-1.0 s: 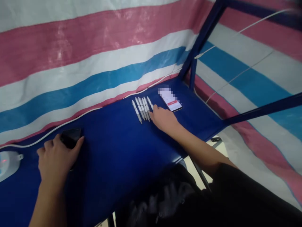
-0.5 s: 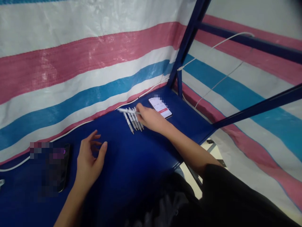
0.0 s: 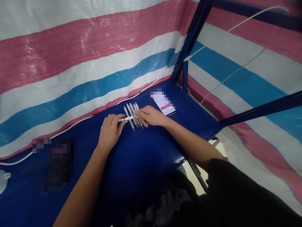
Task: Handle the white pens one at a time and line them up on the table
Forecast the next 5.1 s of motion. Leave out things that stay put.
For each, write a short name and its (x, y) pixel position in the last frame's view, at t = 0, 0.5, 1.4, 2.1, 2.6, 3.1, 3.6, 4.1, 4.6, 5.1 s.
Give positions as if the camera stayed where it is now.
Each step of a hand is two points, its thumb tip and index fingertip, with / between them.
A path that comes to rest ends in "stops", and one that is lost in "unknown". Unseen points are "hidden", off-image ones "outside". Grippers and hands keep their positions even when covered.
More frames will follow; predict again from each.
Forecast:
white pen with grey grip: (129, 118) (131, 117) (131, 116) (133, 109) (133, 109) (134, 109) (130, 116) (132, 116) (132, 116) (139, 116)
left hand: (125, 120)/(124, 117) (127, 120)/(129, 122) (127, 119)/(129, 119) (125, 118)/(127, 122) (126, 118)/(127, 121) (126, 118)/(127, 121) (129, 120)/(130, 120) (128, 121)/(129, 121) (126, 122)/(125, 120) (142, 120)/(137, 116)
right hand: (131, 111)/(134, 123) (134, 116)/(136, 116) (139, 106)/(144, 108) (147, 96)/(150, 92) (148, 96)/(151, 92) (146, 99)/(148, 94) (137, 107)/(145, 112) (137, 112)/(142, 115) (136, 118)/(138, 117) (143, 123)/(138, 117)

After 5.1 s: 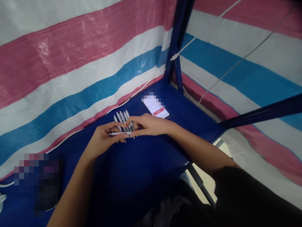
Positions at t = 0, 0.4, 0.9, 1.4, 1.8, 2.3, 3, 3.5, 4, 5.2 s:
white pen with grey grip: (122, 133) (129, 119) (126, 120) (123, 111) (122, 106) (127, 124) (127, 124) (131, 118) (137, 119) (121, 133)
white pen with grey grip: (119, 127) (119, 127) (119, 127) (119, 127) (119, 127) (119, 127) (119, 127) (119, 127) (122, 132) (112, 132)
left hand: (129, 134)/(126, 128) (120, 114)/(120, 114) (121, 118)/(122, 117) (124, 118)/(125, 114) (127, 119)/(126, 112) (129, 120)/(128, 114) (126, 121)/(128, 114) (132, 113)/(130, 112) (133, 112)/(129, 107) (102, 117)/(103, 122)
right hand: (129, 138)/(125, 130) (134, 124)/(125, 105) (132, 120)/(124, 108) (132, 122)/(126, 110) (134, 120)/(129, 106) (133, 121)/(128, 108) (134, 120)/(129, 101) (138, 117)/(131, 102) (137, 114)/(131, 101) (124, 126)/(134, 129)

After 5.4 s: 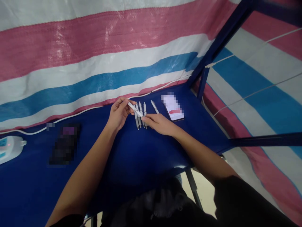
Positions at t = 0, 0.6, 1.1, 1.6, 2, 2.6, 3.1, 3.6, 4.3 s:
white pen with grey grip: (137, 112) (143, 111) (143, 108) (144, 105) (147, 102) (144, 106) (144, 109) (143, 110) (141, 112)
left hand: (130, 98)/(129, 103) (136, 103)/(135, 105) (133, 102)/(132, 104) (137, 107)/(135, 105) (137, 106)/(136, 105) (137, 108)/(134, 105) (137, 107)/(132, 104) (137, 108)/(132, 106) (139, 108)/(130, 101)
right hand: (140, 118)/(149, 126) (147, 115)/(152, 117) (148, 112)/(152, 107) (154, 103)/(157, 102) (163, 95)/(164, 90) (152, 103)/(156, 105) (148, 109)/(154, 114) (148, 111)/(152, 116) (146, 118)/(152, 123)

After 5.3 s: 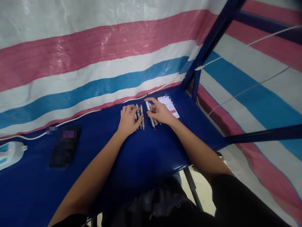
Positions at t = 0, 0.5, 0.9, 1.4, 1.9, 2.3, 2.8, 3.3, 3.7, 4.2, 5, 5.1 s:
white pen with grey grip: (151, 115) (150, 112) (151, 114) (152, 114) (152, 113) (151, 112) (157, 111) (161, 109) (151, 110) (148, 113) (151, 112) (151, 112)
white pen with grey grip: hidden hidden hidden hidden hidden hidden hidden (135, 114) (128, 118) (129, 118) (137, 110) (138, 110)
left hand: (142, 115)/(141, 110) (144, 116)/(143, 106) (145, 117)/(143, 107) (142, 118)/(142, 107) (146, 118)/(141, 106) (148, 118)/(141, 107) (149, 107)/(143, 108) (134, 98)/(132, 105) (126, 102)/(126, 109) (127, 103)/(127, 110) (131, 103)/(132, 106) (132, 105)/(133, 108)
right hand: (147, 113)/(143, 100) (148, 111)/(145, 97) (148, 112)/(144, 101) (148, 111)/(144, 101) (149, 109)/(145, 98) (149, 110)/(146, 99) (152, 108)/(149, 98) (152, 107)/(147, 94) (147, 108)/(143, 101) (147, 108)/(143, 101) (142, 108)/(151, 121) (142, 112)/(151, 120)

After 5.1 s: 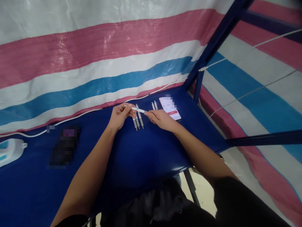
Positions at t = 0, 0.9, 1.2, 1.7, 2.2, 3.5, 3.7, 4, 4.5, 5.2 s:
white pen with grey grip: (139, 110) (139, 108) (140, 107) (141, 105) (142, 102) (138, 108) (138, 106) (138, 108) stops
left hand: (134, 104)/(134, 108) (133, 103)/(134, 106) (133, 103)/(134, 106) (129, 100)/(132, 110) (128, 100)/(130, 107) (129, 100)/(128, 110) (130, 101)/(129, 109) (131, 102)/(131, 106) (133, 103)/(132, 106) (134, 105)/(133, 106)
right hand: (143, 112)/(152, 121) (148, 106)/(153, 115) (150, 103)/(153, 114) (150, 106)/(152, 103) (158, 97)/(159, 94) (149, 112)/(143, 111) (148, 108)/(148, 109) (150, 103)/(154, 115) (147, 107)/(152, 113) (146, 111)/(149, 114)

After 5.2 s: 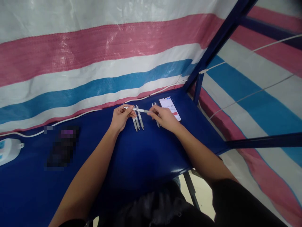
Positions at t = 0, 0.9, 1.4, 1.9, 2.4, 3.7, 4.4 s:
white pen with grey grip: (139, 110) (153, 116) (155, 113) stops
left hand: (134, 106)/(133, 107) (148, 105)/(145, 103) (137, 111)/(140, 109) (136, 113)/(140, 107) (137, 110)/(139, 108) (142, 113)/(142, 107) (142, 114)/(141, 103)
right hand: (147, 112)/(149, 115) (146, 117)/(147, 100) (150, 111)/(150, 98) (149, 111)/(149, 99) (149, 110)/(149, 100) (146, 111)/(147, 97) (147, 109)/(150, 96)

